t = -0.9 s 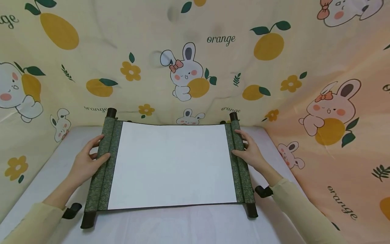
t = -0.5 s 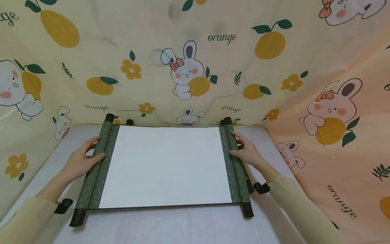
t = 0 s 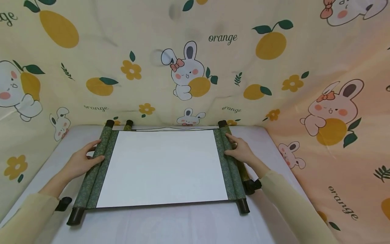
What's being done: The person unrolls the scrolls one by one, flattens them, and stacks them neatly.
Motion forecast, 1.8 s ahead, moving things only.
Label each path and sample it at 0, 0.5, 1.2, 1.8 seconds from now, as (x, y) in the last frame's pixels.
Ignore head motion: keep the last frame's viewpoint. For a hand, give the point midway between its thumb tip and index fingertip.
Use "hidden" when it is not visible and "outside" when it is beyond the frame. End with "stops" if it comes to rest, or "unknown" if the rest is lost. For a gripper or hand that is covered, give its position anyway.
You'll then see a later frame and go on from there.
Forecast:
left hand: (106, 147) (109, 144) (114, 145) (117, 148)

